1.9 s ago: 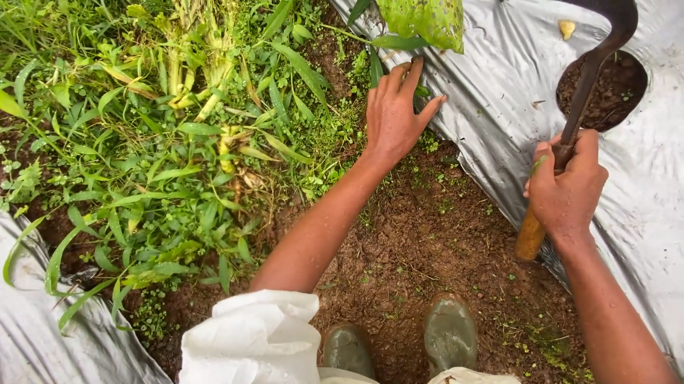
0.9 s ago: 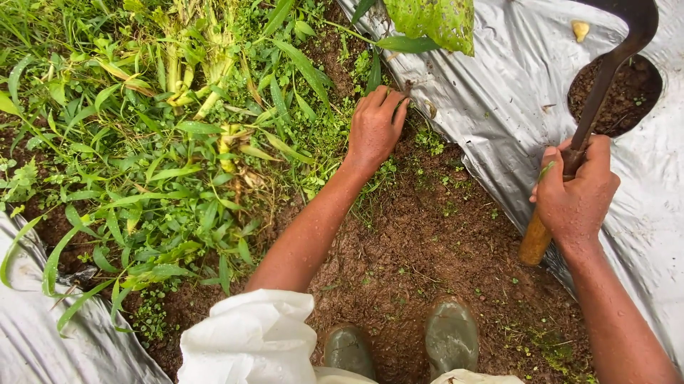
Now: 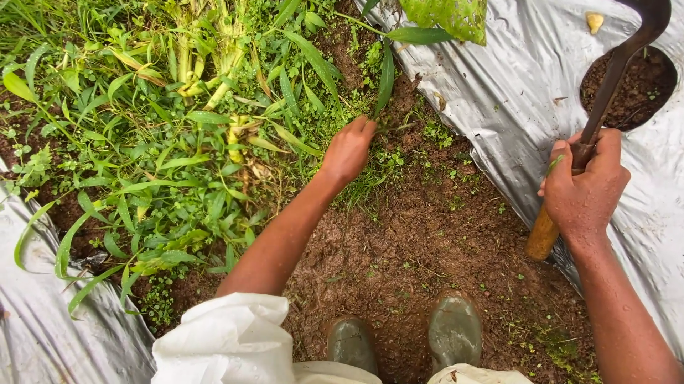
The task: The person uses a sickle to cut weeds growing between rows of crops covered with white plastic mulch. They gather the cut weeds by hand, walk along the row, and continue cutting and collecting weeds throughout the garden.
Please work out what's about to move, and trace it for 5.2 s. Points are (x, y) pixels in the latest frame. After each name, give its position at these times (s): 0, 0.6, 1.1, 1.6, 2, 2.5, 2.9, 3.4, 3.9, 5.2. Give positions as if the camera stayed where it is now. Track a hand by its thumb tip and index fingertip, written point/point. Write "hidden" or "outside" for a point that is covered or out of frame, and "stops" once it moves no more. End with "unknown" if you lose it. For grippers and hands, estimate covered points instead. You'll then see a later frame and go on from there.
sickle with wooden handle: (596, 113) (596, 117) (593, 120) (593, 121) (592, 122) (587, 125) (573, 140) (459, 166) (453, 157) (479, 184)
left hand: (359, 140)/(373, 131) (429, 104)/(423, 87) (413, 108)/(419, 108) (431, 139)/(442, 119) (419, 130)/(429, 122) (349, 152)/(357, 154) (408, 170)/(372, 115) (369, 151)/(358, 141) (372, 155)/(366, 150) (373, 191)/(364, 180)
right hand: (566, 145)/(574, 146) (565, 144)/(573, 146) (564, 145)/(572, 148) (562, 146)/(572, 147) (563, 145)/(572, 146) (562, 143)/(570, 148) (543, 162)/(544, 162) (454, 189)/(456, 179) (447, 185)/(447, 172) (472, 207)/(472, 193)

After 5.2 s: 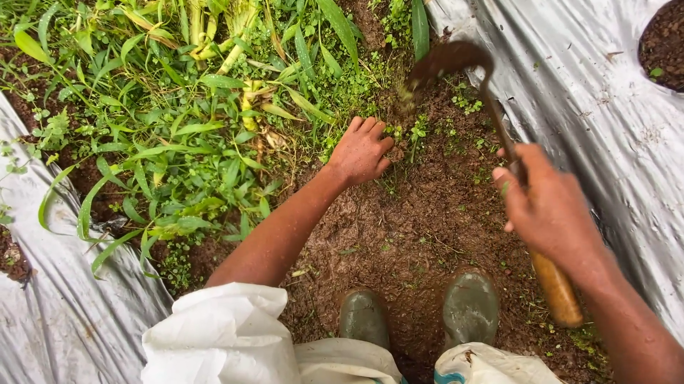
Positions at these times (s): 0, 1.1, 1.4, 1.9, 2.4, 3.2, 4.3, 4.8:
sickle with wooden handle: (510, 151) (663, 127) (645, 178) (642, 182) (651, 143) (646, 148) stops
left hand: (391, 161)/(382, 150) (404, 127)/(408, 123) (372, 135)/(375, 130) (424, 142)/(416, 101) (405, 129)/(410, 121) (409, 134)/(391, 132) (450, 101)/(460, 73) (431, 95)/(450, 87)
right hand: (500, 176)/(501, 162) (664, 95)/(652, 87) outside/(645, 76) (678, 94)/(641, 101) (661, 97)/(650, 88) stops

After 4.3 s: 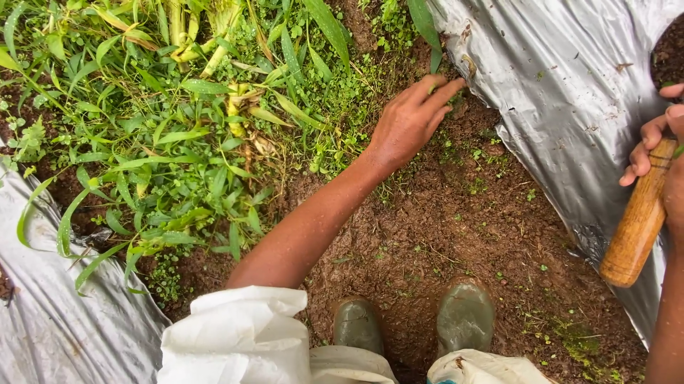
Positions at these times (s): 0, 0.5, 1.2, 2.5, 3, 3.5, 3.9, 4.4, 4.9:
sickle with wooden handle: (656, 171) (657, 167) (659, 166) (650, 190) (646, 210) (480, 158) (459, 155) (454, 162) (457, 154)
left hand: (450, 107)/(460, 80) (430, 100)/(449, 92) (395, 94)/(410, 87) (408, 96)/(410, 96) (396, 171)/(389, 162) (384, 137)/(354, 104) (363, 136)/(359, 130) (363, 138)/(364, 134) (372, 146)/(367, 137)
right hand: (674, 107)/(662, 96) (673, 108)/(665, 94) (675, 109)/(663, 99) (680, 114)/(656, 95) outside/(656, 146) (470, 180)/(472, 172) (452, 179)/(450, 161) (449, 181)/(446, 166) (446, 181)/(447, 169)

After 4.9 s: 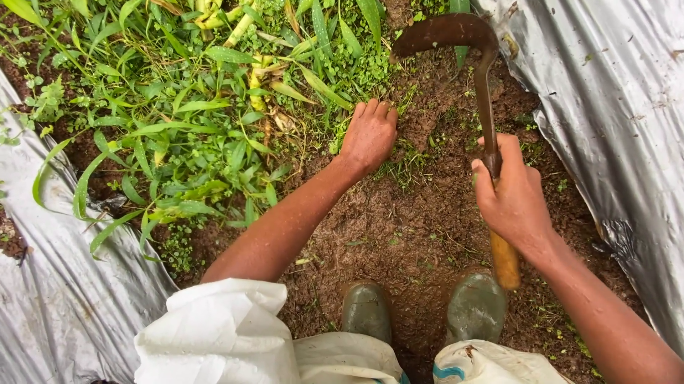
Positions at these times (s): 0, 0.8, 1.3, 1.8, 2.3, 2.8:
sickle with wooden handle: (489, 137) (496, 147) (474, 152) (480, 170) (509, 168) (499, 160)
left hand: (394, 129)/(389, 119) (387, 138)/(385, 128) (380, 136)/(380, 130) (384, 147)/(385, 131) (384, 147)/(384, 137) (382, 148)/(382, 141)
right hand: (475, 164)/(477, 152) (483, 171)/(485, 164) (467, 180)/(463, 165) (472, 184)/(472, 177) (497, 185)/(500, 177) (485, 177)/(489, 170)

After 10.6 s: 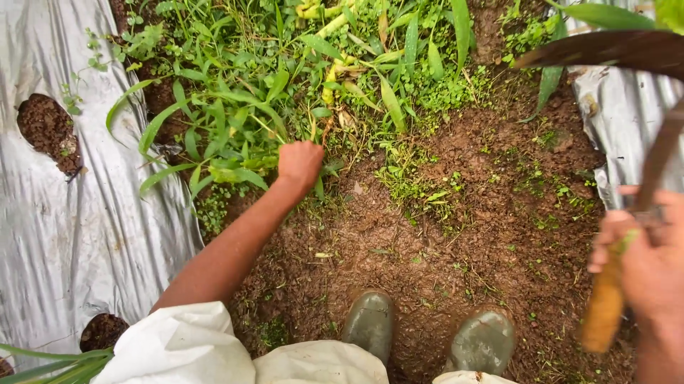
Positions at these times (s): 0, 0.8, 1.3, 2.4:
sickle with wooden handle: (652, 176) (462, 216) stops
left hand: (308, 163)/(304, 167) (289, 65)/(321, 50) (272, 199)/(280, 163) outside
right hand: (613, 214)/(605, 228) (497, 228)/(483, 202) (659, 270)/(617, 250) outside

